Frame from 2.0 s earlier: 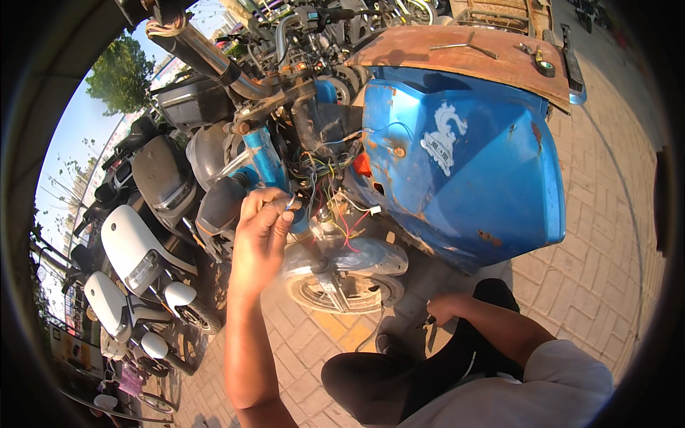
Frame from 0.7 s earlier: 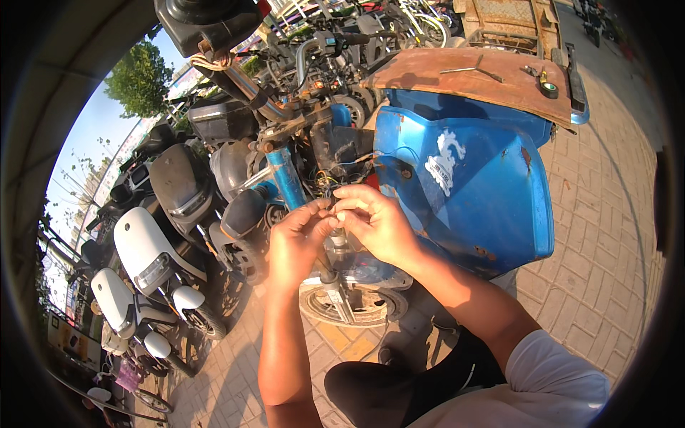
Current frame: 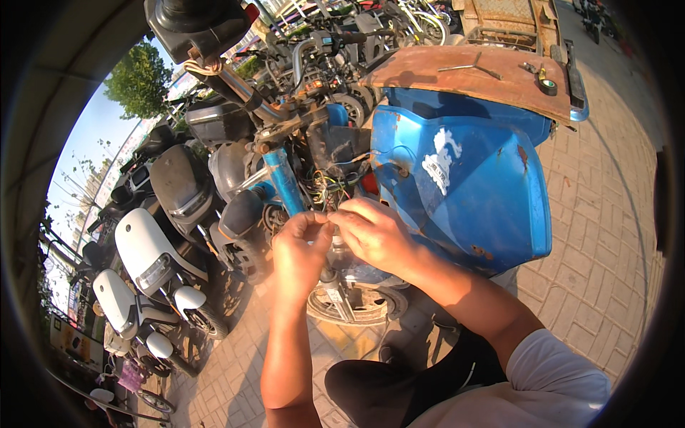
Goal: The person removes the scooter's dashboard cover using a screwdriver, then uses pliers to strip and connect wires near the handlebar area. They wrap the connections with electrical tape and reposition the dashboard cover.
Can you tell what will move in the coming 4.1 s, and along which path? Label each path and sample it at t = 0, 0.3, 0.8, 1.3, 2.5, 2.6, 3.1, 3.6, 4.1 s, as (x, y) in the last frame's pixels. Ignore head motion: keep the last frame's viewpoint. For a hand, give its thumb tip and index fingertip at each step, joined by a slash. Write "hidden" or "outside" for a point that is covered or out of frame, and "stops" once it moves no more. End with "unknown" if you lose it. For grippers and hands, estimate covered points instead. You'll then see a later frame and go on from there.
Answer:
blue wire with spliced end: (326, 212) (326, 217) (324, 221) (319, 228) (341, 213) (342, 210) (341, 214) (329, 221) (329, 223)
left hand: (328, 225)/(323, 222) (327, 237)/(325, 234) (332, 245)/(330, 238) (320, 241)/(323, 246) (340, 237)/(337, 237) (341, 244)/(332, 238) (343, 228)/(346, 233) (337, 235)/(335, 237) (333, 239)/(343, 232)
right hand: (341, 229)/(335, 217) (341, 236)/(340, 228) (339, 240)/(334, 240) (340, 241)/(332, 238) (367, 212)/(361, 208) (368, 210)/(363, 205) (364, 216)/(359, 212) (348, 234)/(344, 229) (353, 247)/(351, 236)

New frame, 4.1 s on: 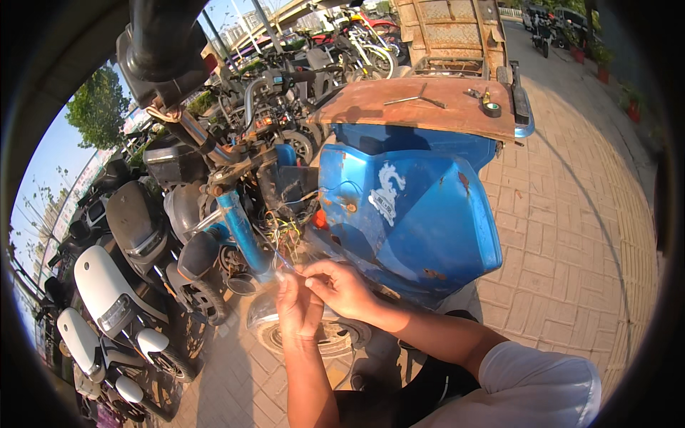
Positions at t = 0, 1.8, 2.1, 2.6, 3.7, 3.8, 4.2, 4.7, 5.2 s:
black electrical tape roll: (491, 109) (495, 93) (557, 114) (344, 282) (340, 280) (340, 283) (328, 260) (320, 262) (320, 266)
left hand: (289, 276)/(298, 268) (289, 281)/(295, 279) (299, 285)/(294, 277) (320, 301)/(310, 286) (311, 294)/(310, 287) (308, 293)/(308, 287) (303, 284)/(301, 272) (303, 281)/(303, 272) (307, 286)/(297, 275)
right hand: (309, 282)/(305, 272) (492, 95)/(500, 89) (570, 127)/(538, 106) (345, 310)/(338, 295) (344, 302)/(336, 289) (343, 301)/(336, 288) (323, 275)/(320, 263) (317, 278)/(310, 267) (315, 282)/(309, 268)

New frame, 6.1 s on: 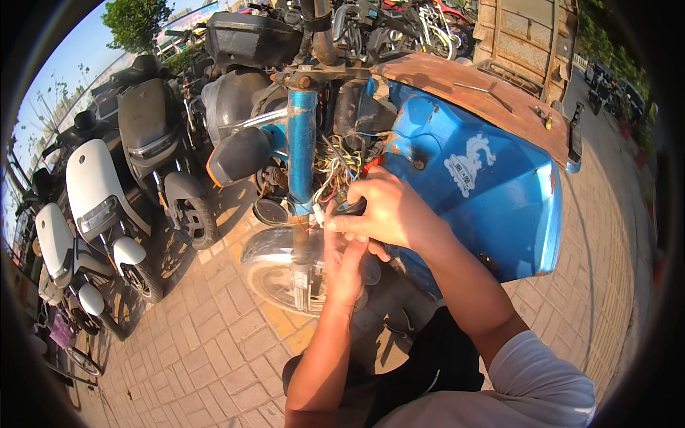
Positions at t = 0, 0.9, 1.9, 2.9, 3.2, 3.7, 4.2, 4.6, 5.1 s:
black electrical tape roll: (351, 209) (352, 193) (369, 198) (382, 210) (342, 229) (373, 202) (373, 208) (386, 212) (373, 218)
left hand: (357, 229)/(343, 201) (332, 211)/(335, 199) (341, 215)/(362, 221) (363, 228)/(360, 222) (364, 226)/(365, 214) (330, 221)/(358, 222) (344, 217)/(353, 215) (361, 208)/(363, 204) (362, 201)/(362, 204)
right hand: (343, 222)/(361, 206) (357, 218)/(356, 193) (367, 203)/(361, 189) (366, 227)/(385, 209) (358, 220)/(365, 210) (364, 215)/(357, 196) (366, 236)/(373, 212) (384, 237)/(382, 198) (371, 242)/(377, 204)

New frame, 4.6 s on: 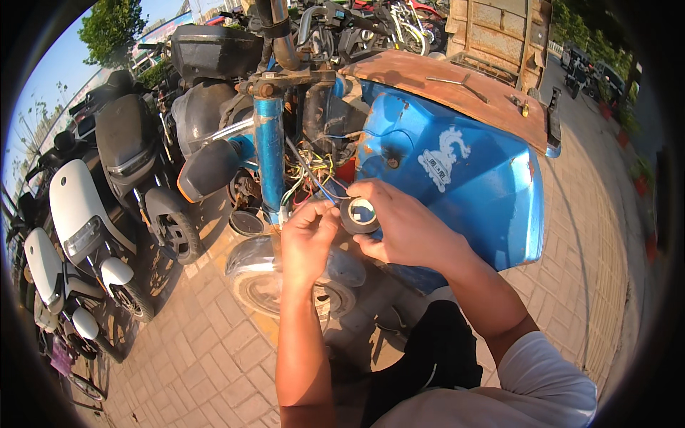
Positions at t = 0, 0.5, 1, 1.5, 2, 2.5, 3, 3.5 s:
black electrical tape roll: (361, 214) (349, 221) (386, 322) (377, 355) stops
pliers with black and yellow handles: (392, 324) (392, 324) (392, 324) (392, 324) (387, 325) (392, 324) (405, 292) (389, 221)
blue wire with spliced end: (329, 196) (325, 192) (326, 191) (302, 206) (300, 209) (308, 194) (308, 184) (314, 189)
left hand: (336, 212)/(338, 207) (336, 204)/(337, 207) (335, 205)/(342, 203) (314, 220)/(312, 225) (322, 238)/(321, 232) (320, 210)/(308, 201) (295, 193)/(296, 179) (310, 175)/(309, 178)
right hand: (362, 239)/(356, 200) (349, 245)/(353, 206) (383, 333)/(383, 323) (395, 336)/(392, 330) (397, 332)/(399, 328) (395, 319)/(380, 313) (379, 320)/(363, 283) (362, 238)/(380, 227)

